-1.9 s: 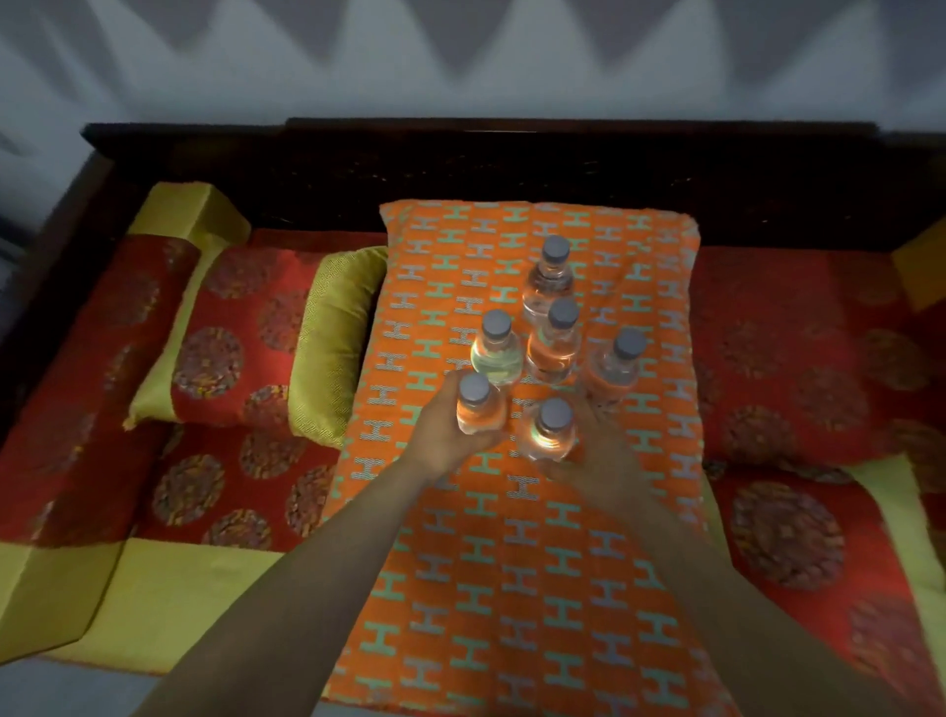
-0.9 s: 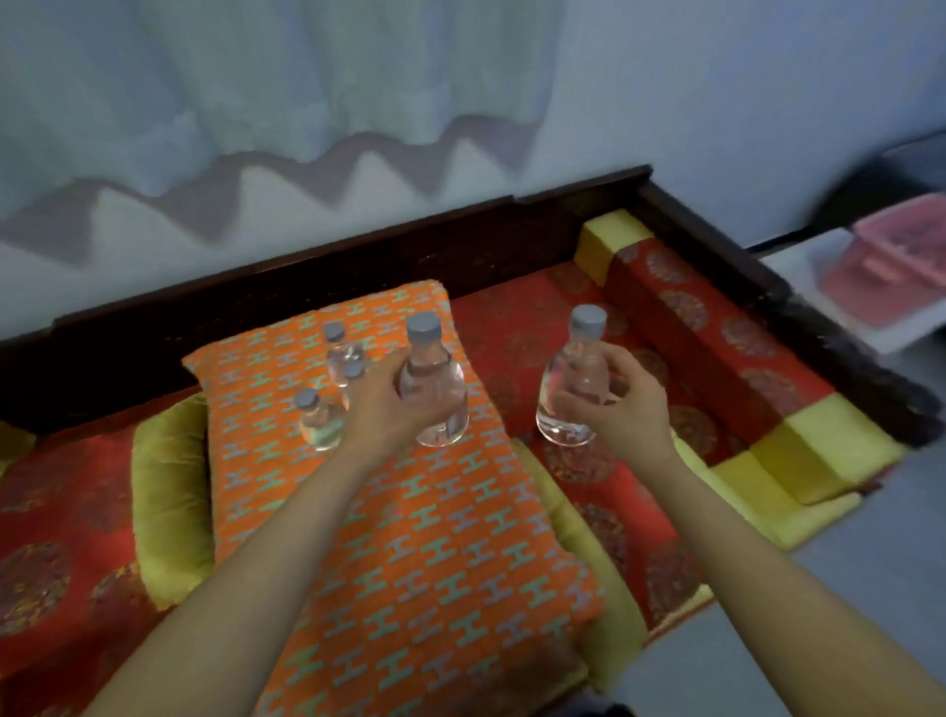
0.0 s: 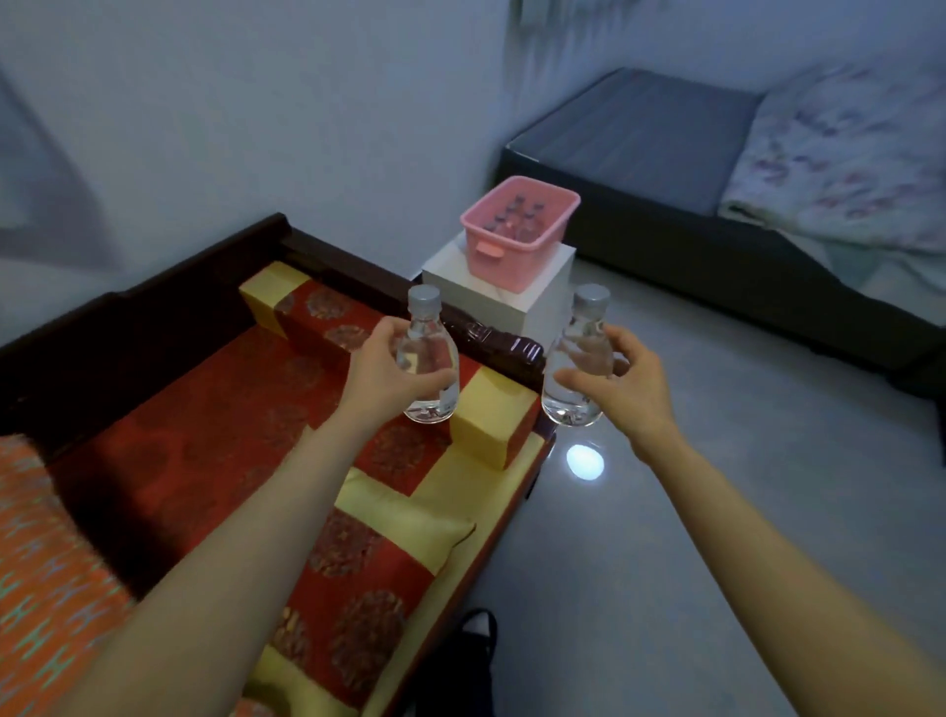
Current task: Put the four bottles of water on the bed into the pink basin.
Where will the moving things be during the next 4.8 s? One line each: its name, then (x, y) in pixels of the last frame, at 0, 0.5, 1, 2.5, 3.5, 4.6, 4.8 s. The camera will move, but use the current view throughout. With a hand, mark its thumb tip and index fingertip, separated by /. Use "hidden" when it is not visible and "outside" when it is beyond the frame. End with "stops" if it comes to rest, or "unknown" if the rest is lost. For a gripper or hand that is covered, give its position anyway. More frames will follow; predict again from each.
clear water bottle with gray cap: (426, 359) (545, 259) (597, 187) (513, 207) (510, 240) (520, 222) (520, 222)
clear water bottle with gray cap: (579, 361) (657, 261) (691, 182) (533, 186) (519, 216) (530, 210) (530, 210)
left hand: (455, 376)/(419, 339) (561, 276)/(534, 250) (611, 201)/(582, 182) (520, 208)/(502, 202) (512, 241)/(495, 235) (485, 161)/(468, 157) (474, 135)/(452, 126)
right hand: (553, 377)/(582, 332) (636, 280)/(657, 252) (672, 202)/(682, 180) (528, 207)/(527, 201) (529, 231)/(518, 227) (505, 131)/(493, 138) (498, 106)/(480, 114)

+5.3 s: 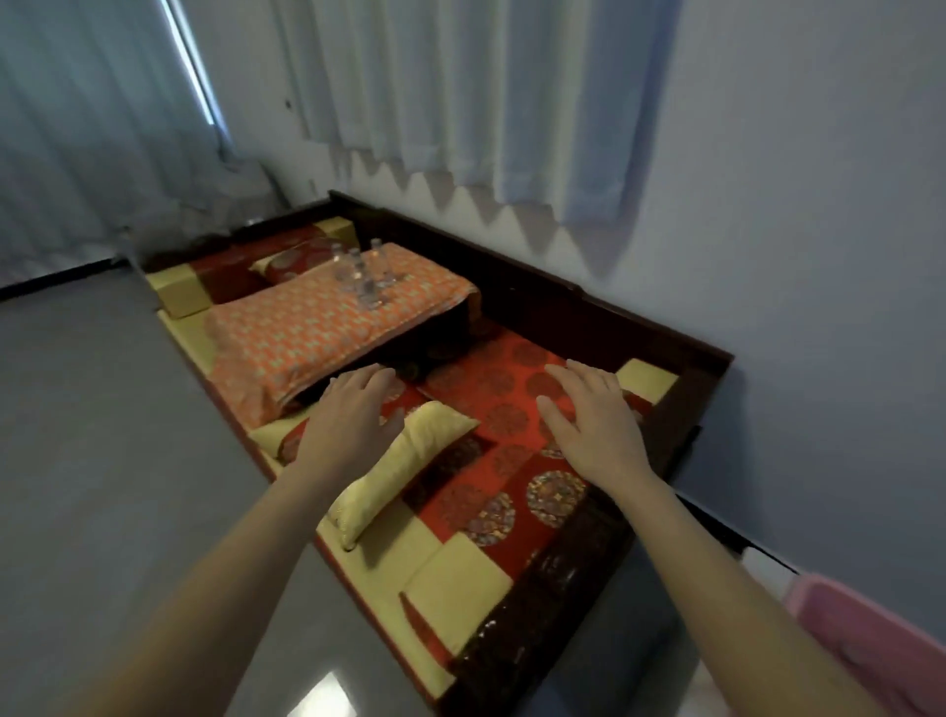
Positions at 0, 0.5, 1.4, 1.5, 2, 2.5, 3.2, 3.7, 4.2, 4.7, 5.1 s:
clear water bottle with gray cap: (343, 266) (343, 266) (343, 266) (343, 266) (343, 266) (343, 266) (338, 273) (326, 256) (322, 244) (301, 286) (302, 354)
clear water bottle with gray cap: (367, 291) (367, 291) (367, 291) (367, 291) (367, 291) (367, 291) (362, 296) (351, 279) (334, 278) (277, 354) (220, 454)
left hand: (402, 407)/(390, 364) (97, 425)/(84, 392) (48, 269)/(38, 253) (48, 255)/(42, 239) (158, 236)/(162, 226) (247, 236)/(256, 230) (321, 273)/(345, 261) (317, 251)/(324, 247) (308, 238)/(319, 233) (277, 283)/(295, 274) (268, 354)/(301, 344)
right hand: (540, 395)/(548, 364) (249, 359)/(261, 331) (173, 259)/(197, 250) (174, 254)/(197, 243) (243, 248)/(269, 246) (301, 257)/(331, 262) (336, 284)/(364, 280) (331, 264)/(347, 263) (310, 262)/(325, 261) (248, 324)/(272, 327) (185, 400)/(218, 430)

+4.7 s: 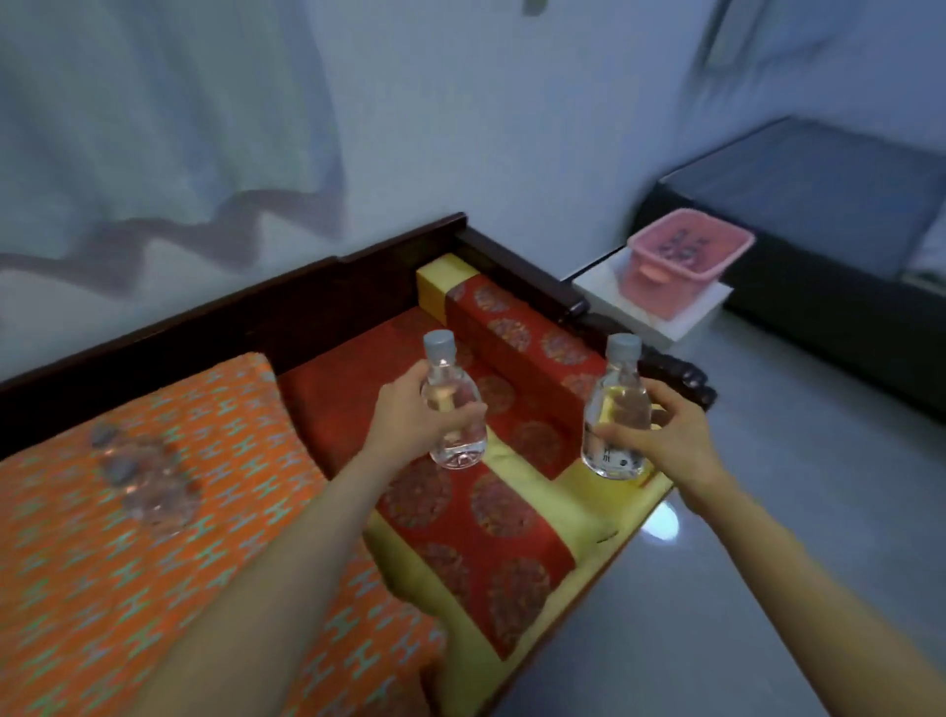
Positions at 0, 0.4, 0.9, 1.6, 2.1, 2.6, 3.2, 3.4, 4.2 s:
clear water bottle with gray cap: (451, 404) (685, 349) (790, 266) (859, 194) (825, 177) (762, 184) (733, 224) (727, 230) (718, 246)
clear water bottle with gray cap: (616, 411) (844, 375) (901, 307) (917, 215) (857, 184) (769, 204) (725, 244) (718, 253) (715, 265)
left hand: (483, 410)/(457, 387) (688, 364)/(659, 340) (782, 291)/(753, 275) (830, 234)/(808, 218) (797, 213)/(776, 201) (751, 213)/(732, 201) (732, 244)/(723, 238) (727, 247)/(719, 245) (715, 260)/(710, 257)
right hand: (594, 434)/(614, 387) (824, 394)/(838, 354) (887, 315)/(908, 290) (907, 221)/(913, 203) (849, 196)/(848, 179) (770, 212)/(768, 194) (731, 245)/(715, 234) (728, 250)/(712, 243) (726, 247)/(718, 250)

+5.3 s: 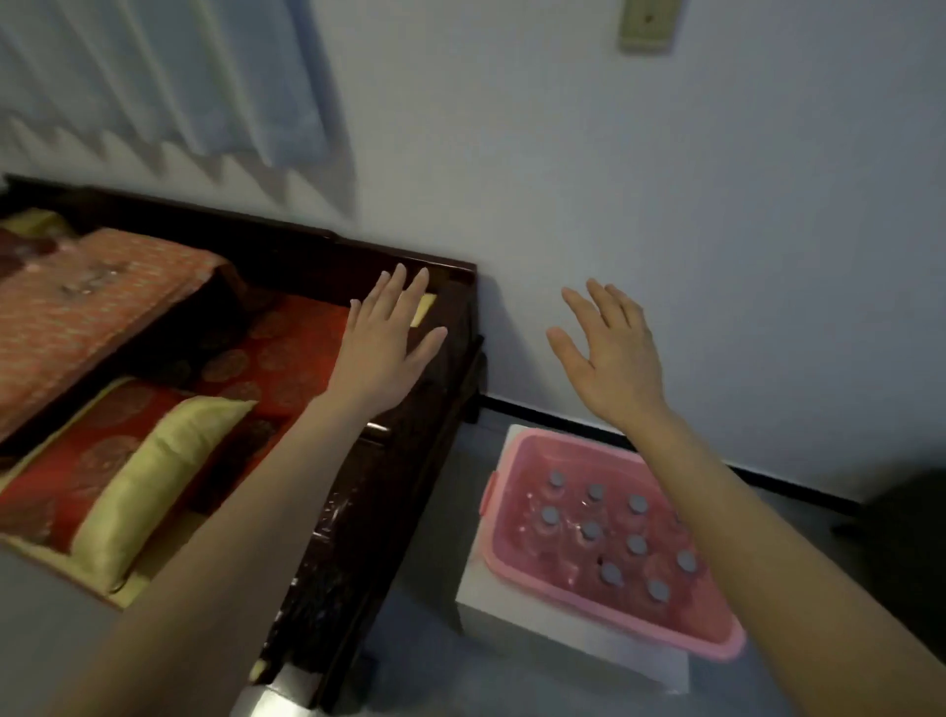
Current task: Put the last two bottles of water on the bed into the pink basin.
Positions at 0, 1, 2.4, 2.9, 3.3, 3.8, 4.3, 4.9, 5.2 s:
clear water bottle with gray cap: hidden (37, 279) (37, 279) (37, 279) (36, 282) (42, 286) (14, 269) outside outside
clear water bottle with gray cap: hidden (61, 254) (61, 254) (61, 254) (61, 254) (63, 259) outside outside outside
left hand: (441, 325)/(420, 267) outside outside outside (6, 253)/(26, 228) (30, 264)/(63, 248) outside outside outside
right hand: (556, 330)/(569, 295) outside outside outside outside/(28, 266) outside/(28, 266) outside outside outside

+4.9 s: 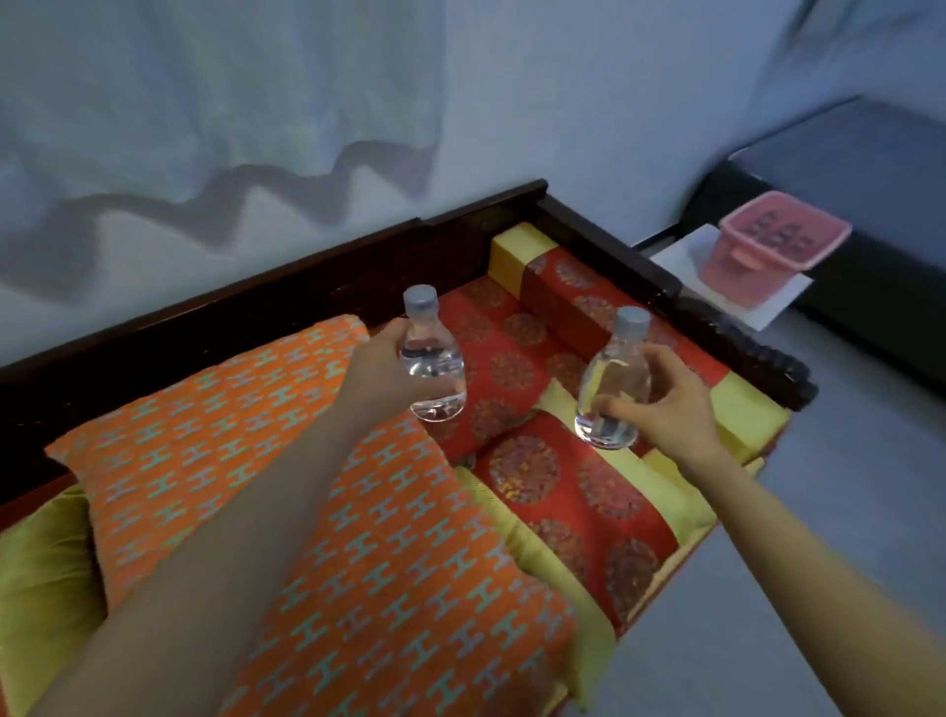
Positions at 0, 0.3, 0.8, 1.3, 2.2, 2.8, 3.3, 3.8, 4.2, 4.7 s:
clear water bottle with gray cap: (615, 381) (833, 402) outside outside outside (873, 211) (807, 226) (798, 254) (787, 269) (796, 261)
clear water bottle with gray cap: (432, 358) (624, 370) (842, 338) (906, 279) (907, 229) (836, 210) (808, 219) (806, 224) (810, 225) (803, 250)
left hand: (459, 385)/(435, 343) (670, 404)/(636, 353) (904, 370)/(867, 320) outside/(926, 264) outside/(915, 213) (871, 208)/(840, 190) (840, 213)/(812, 204) (831, 215)/(810, 209) (835, 215)/(816, 212) (816, 241)/(809, 238)
right hand: (593, 402)/(619, 356) (825, 426)/(863, 377) outside outside outside (891, 208)/(887, 188) (827, 220)/(817, 209) (818, 243)/(814, 238) (804, 247)/(797, 257) (814, 257)/(797, 255)

